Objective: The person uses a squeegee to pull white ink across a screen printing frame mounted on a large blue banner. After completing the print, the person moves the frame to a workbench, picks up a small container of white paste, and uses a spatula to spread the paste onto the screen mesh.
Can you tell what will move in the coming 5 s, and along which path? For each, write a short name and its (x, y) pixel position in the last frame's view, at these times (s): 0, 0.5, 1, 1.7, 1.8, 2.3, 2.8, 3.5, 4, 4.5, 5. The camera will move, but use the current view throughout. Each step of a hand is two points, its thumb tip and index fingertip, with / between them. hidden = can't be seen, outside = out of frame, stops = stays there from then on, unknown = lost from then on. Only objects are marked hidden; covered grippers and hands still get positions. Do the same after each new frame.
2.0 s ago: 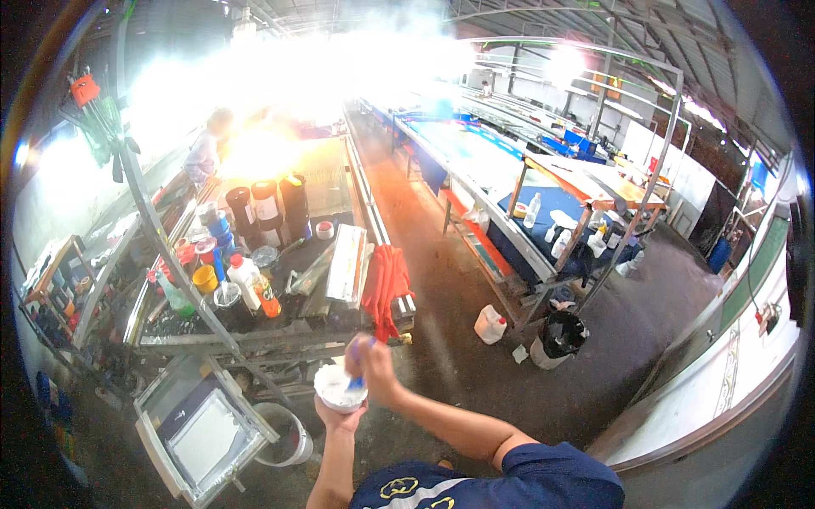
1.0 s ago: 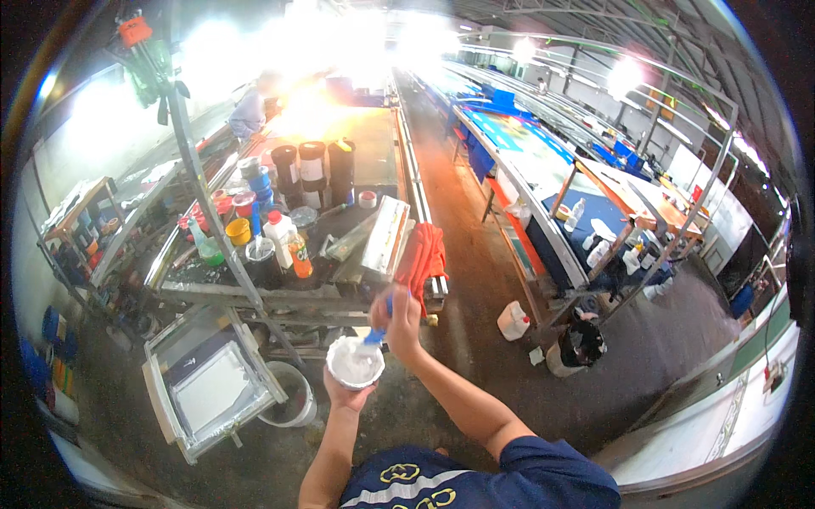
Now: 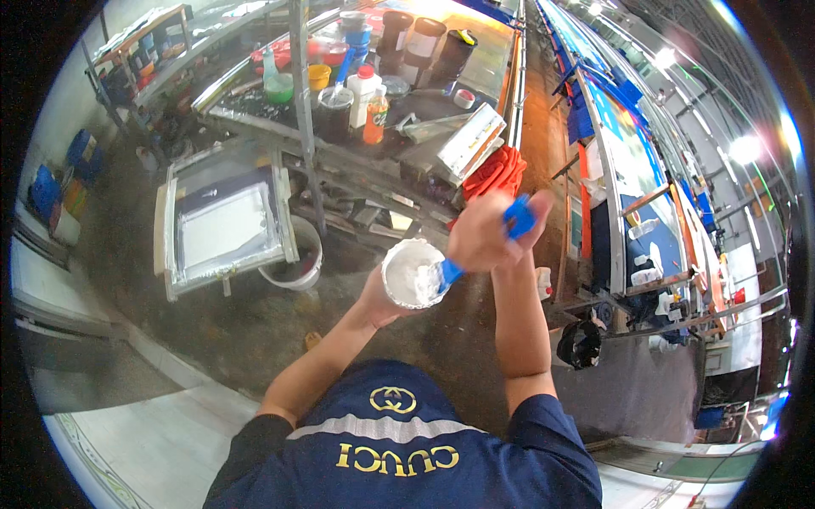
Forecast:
small tub of white paste: (414, 274) (404, 270) (420, 271) (470, 313) (473, 319) (467, 284) (466, 260) (463, 263) (471, 287) (477, 286) (437, 284)
blue-handled spatula: (458, 265) (417, 256) (490, 279) (542, 320) (545, 302) (533, 287) (525, 230) (525, 238) (550, 252) (558, 258) (518, 294)
left hand: (407, 258)/(424, 248) (385, 248)/(410, 239) (407, 256)/(437, 252) (458, 293)/(479, 291) (459, 299)/(479, 296) (447, 266)/(471, 261) (445, 237)/(468, 235) (452, 264)/(462, 251) (473, 274)/(482, 273) (476, 270)/(492, 276) (425, 271)/(448, 266)
right hand: (540, 205)/(501, 262) (452, 236)/(418, 253) (540, 275)/(492, 276) (596, 309)/(555, 311) (592, 298)/(554, 300) (584, 302)/(540, 292) (578, 227)/(532, 235) (586, 237)/(546, 233) (590, 247)/(543, 268) (605, 218)/(569, 241) (564, 284)/(518, 291)

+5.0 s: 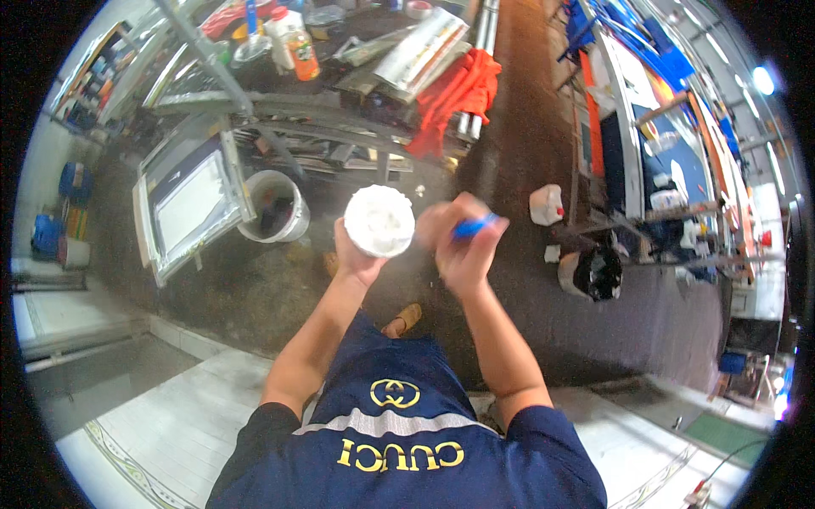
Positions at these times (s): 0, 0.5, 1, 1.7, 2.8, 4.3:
small tub of white paste: (379, 221) (333, 194) (278, 148) (274, 157) (296, 115) (244, 176)
blue-handled spatula: (444, 233) (322, 126) (248, 119) (297, 95) (317, 61) (248, 127)
small bottle of orange liquid: (302, 53) (302, 53) (302, 53) (302, 53) (339, 96) (310, 47)
left hand: (363, 208)/(392, 198) (308, 175)/(336, 167) (265, 135)/(295, 127) (252, 144)/(276, 133) (279, 100)/(302, 90) (223, 173)/(238, 160)
right hand: (514, 215)/(451, 226) (380, 93)/(339, 134) (309, 65)/(280, 115) (316, 8)/(291, 20) (335, 107)/(365, 79) (293, 62)/(299, 64)

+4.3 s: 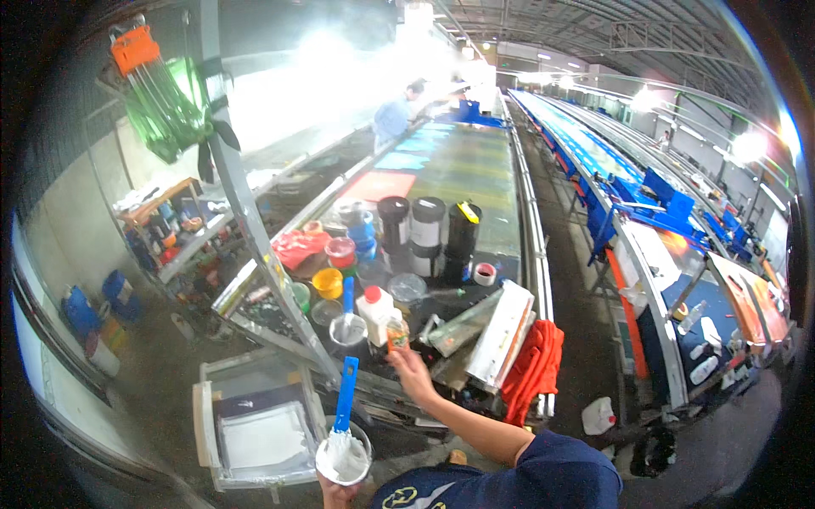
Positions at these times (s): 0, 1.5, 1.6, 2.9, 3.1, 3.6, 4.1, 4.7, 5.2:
small tub of white paste: (343, 456) (502, 489) (504, 489) (440, 473) (435, 465) (463, 471) (446, 481) (424, 483) (404, 487)
blue-handled spatula: (344, 410) (539, 497) (533, 495) (469, 507) (489, 491) (492, 485) (469, 505) (429, 504) outside
left hand: (320, 448)/(336, 439) (480, 467)/(510, 463) (480, 468)/(512, 463) (413, 465)/(438, 448) (406, 461)/(435, 444) (432, 464)/(458, 451) (424, 462)/(453, 452) (394, 468)/(422, 460) (380, 470)/(408, 463)
right hand: (386, 354)/(388, 350) (602, 429)/(570, 474) (565, 452)/(542, 486) (516, 490)/(478, 495) (557, 459)/(513, 474) (547, 467)/(504, 478) (509, 495)/(471, 497) (491, 482)/(449, 488) outside

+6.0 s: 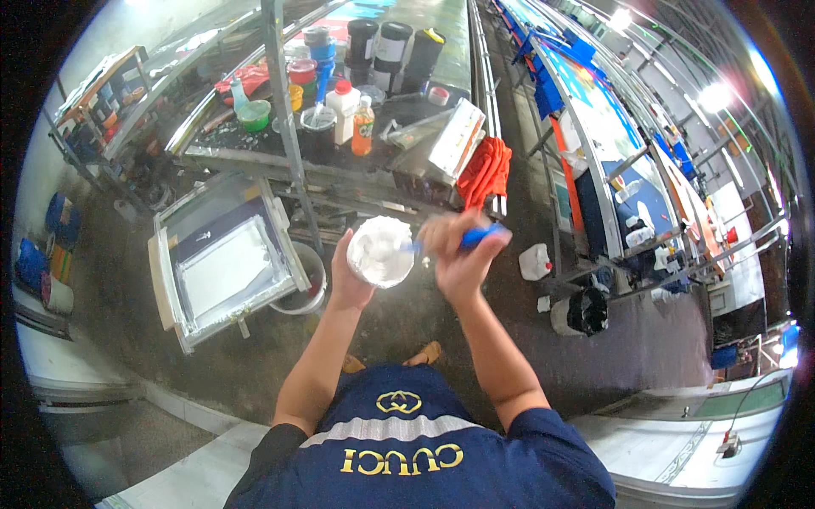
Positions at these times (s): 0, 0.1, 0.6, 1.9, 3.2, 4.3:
small tub of white paste: (381, 252) (388, 253) (322, 252) (300, 228) (269, 251) (268, 244)
blue-handled spatula: (425, 246) (416, 244) (370, 242) (341, 182) (268, 195) (258, 190)
small bottle of orange liquid: (363, 129) (363, 129) (363, 129) (363, 129) (363, 129) (283, 213)
left hand: (353, 233)/(385, 223) (352, 235)/(383, 223) (286, 244)/(303, 224) (267, 229)/(282, 213) (240, 240)/(265, 228) (238, 243)/(256, 223)
right hand: (515, 240)/(455, 245) (513, 243)/(450, 242) (441, 221)/(425, 224) (365, 185)/(372, 178) (384, 113)/(399, 102) (298, 229)/(304, 200)

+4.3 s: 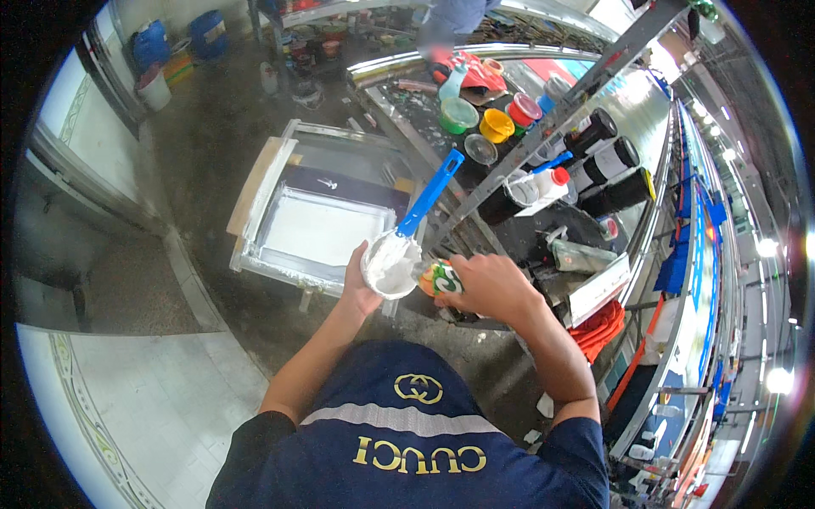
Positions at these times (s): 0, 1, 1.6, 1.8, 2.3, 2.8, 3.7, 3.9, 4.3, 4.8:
small tub of white paste: (392, 266) (435, 263) (393, 319) (391, 321) (381, 304) (378, 329) (368, 272) (395, 306) (386, 306) (378, 298)
blue-handled spatula: (420, 209) (464, 206) (405, 258) (417, 263) (420, 324) (415, 342) (415, 319) (431, 312) (404, 322) (375, 335)
small bottle of orange liquid: (442, 280) (521, 287) (542, 228) stops
left hand: (364, 241)/(395, 236) (423, 239)/(446, 236) (373, 306)/(393, 290) (370, 301)/(398, 293) (367, 281)/(392, 286) (363, 296)/(392, 305) (333, 253)/(361, 242) (364, 272)/(396, 272) (362, 275)/(398, 281) (355, 267)/(392, 274)
right hand: (442, 301)/(464, 273) (510, 292)/(522, 268) (535, 234)/(550, 235) (505, 248)/(496, 236) (471, 309)/(428, 311) (470, 357)/(417, 342) (520, 326)/(479, 310) (538, 323)/(475, 306) (506, 358)/(441, 337) (459, 353)/(404, 337)

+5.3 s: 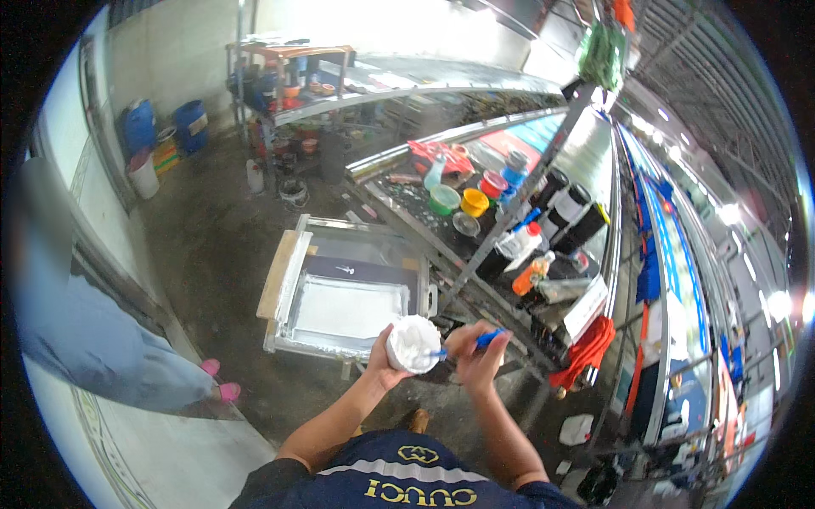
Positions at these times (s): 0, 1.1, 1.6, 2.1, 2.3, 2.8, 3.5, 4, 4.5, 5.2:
small tub of white paste: (414, 345) (344, 338) (343, 340) (356, 341) (364, 347) (348, 344) (345, 343) (346, 343) (376, 360) (362, 341)
blue-handled spatula: (451, 350) (398, 328) (399, 334) (407, 330) (401, 326) (394, 332) (383, 322) (404, 372) (398, 333) (401, 357)
left hand: (395, 324)/(421, 325) (315, 324)/(338, 313) (315, 319)/(333, 307) (333, 319)/(361, 315) (334, 326)/(358, 321) (321, 320)/(338, 311) (320, 322)/(337, 315) (321, 325)/(336, 309) (343, 340)/(360, 335) (333, 325)/(348, 316)
right hand: (514, 332)/(474, 343) (461, 300)/(433, 308) (423, 341)/(434, 349) (440, 346)/(445, 342) (431, 340)/(440, 340) (410, 348)/(430, 345) (426, 336)/(423, 328) (427, 375)/(422, 388) (430, 335)/(423, 327) (426, 362)/(437, 352)

